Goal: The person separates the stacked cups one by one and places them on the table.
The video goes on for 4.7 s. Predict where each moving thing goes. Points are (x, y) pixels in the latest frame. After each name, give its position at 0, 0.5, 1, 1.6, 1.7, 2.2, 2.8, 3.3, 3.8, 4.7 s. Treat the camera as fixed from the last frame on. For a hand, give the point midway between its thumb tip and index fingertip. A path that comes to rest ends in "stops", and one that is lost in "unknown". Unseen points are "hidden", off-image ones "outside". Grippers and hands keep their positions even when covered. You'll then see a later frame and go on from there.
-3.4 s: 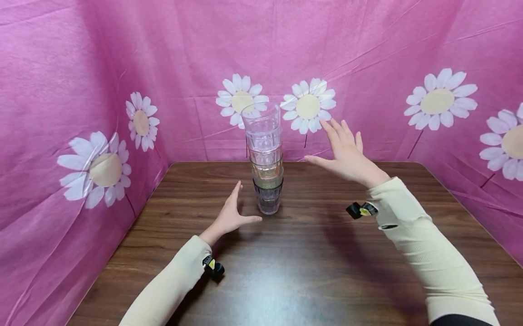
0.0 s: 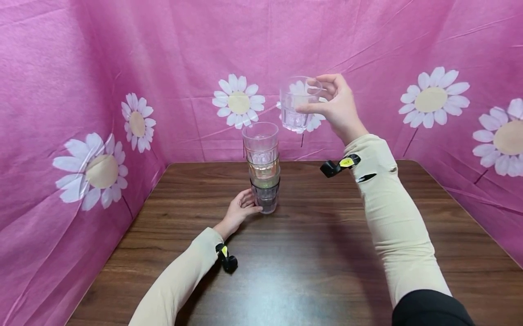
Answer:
clear plastic cup: (298, 103) (319, 116) (332, 131) (341, 147) (342, 149) (347, 162) (363, 172) (384, 181) (406, 189) hidden
right hand: (313, 92) (333, 104) (345, 122) (354, 141) (355, 143) (361, 158) (376, 169) (400, 178) (425, 186) unknown

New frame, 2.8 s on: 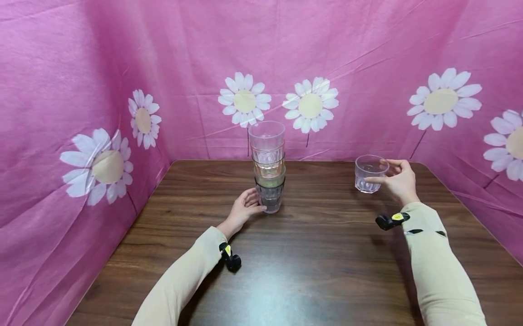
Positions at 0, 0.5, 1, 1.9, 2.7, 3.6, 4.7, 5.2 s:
clear plastic cup: (370, 174) (392, 183) (414, 192) hidden (439, 200) stops
right hand: (384, 171) (407, 180) (433, 189) unknown

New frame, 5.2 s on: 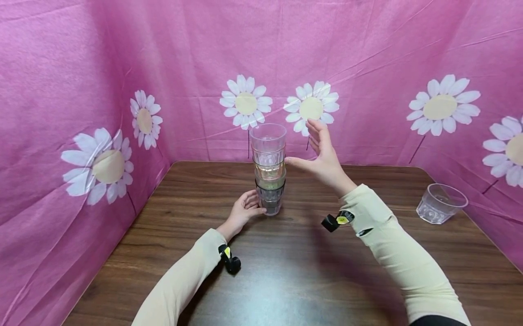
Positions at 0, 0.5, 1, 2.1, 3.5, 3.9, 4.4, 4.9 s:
clear plastic cup: (268, 147) (268, 147) (268, 146) (269, 141) (281, 121) (292, 119) (308, 125) (319, 135)
right hand: (304, 137) (284, 131) (279, 129) (280, 130) (295, 111) (307, 110) (324, 117) (335, 129)

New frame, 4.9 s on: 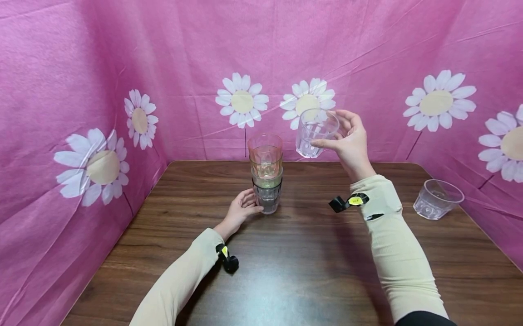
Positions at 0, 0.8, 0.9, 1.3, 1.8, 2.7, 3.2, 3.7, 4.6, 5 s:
clear plastic cup: (315, 133) (321, 156) (321, 159) (326, 171) (333, 182) (359, 193) (375, 197) (389, 198) (395, 200) (395, 202)
right hand: (331, 127) (335, 150) (336, 154) (340, 167) (346, 178) (373, 189) (392, 194) (406, 194) (416, 198) (416, 196)

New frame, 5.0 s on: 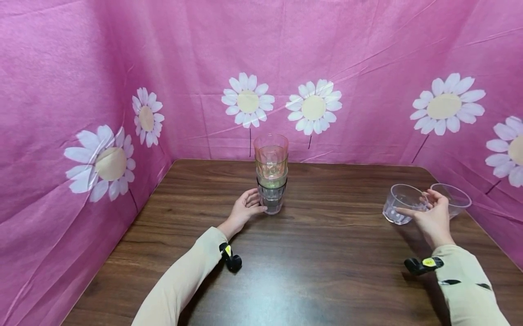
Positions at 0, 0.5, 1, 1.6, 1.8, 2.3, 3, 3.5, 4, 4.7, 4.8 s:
pink translucent cup: (271, 156) (271, 156) (271, 156) (271, 156) (271, 156) (271, 156) (271, 156) (271, 156) (271, 155) (274, 147) (275, 145)
right hand: (421, 199) (426, 182) (400, 161) (353, 149) (337, 149) (304, 147) (282, 143) (280, 143) (279, 143) (286, 134) (287, 133)

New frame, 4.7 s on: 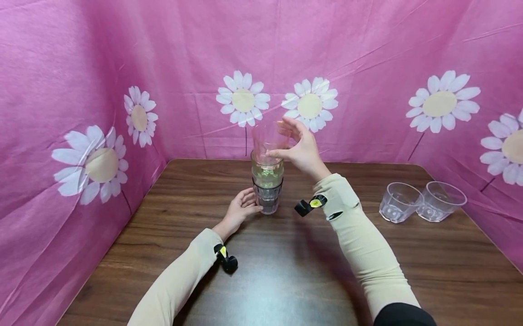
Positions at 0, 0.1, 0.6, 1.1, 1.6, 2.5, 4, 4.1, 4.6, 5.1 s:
pink translucent cup: (270, 147) (271, 144) (278, 135) (288, 134) (301, 134) (309, 161) (333, 195) (336, 196) (347, 199) (356, 200)
right hand: (281, 134) (282, 132) (289, 124) (301, 123) (315, 125) (322, 152) (344, 190) (347, 191) (360, 194) (369, 195)

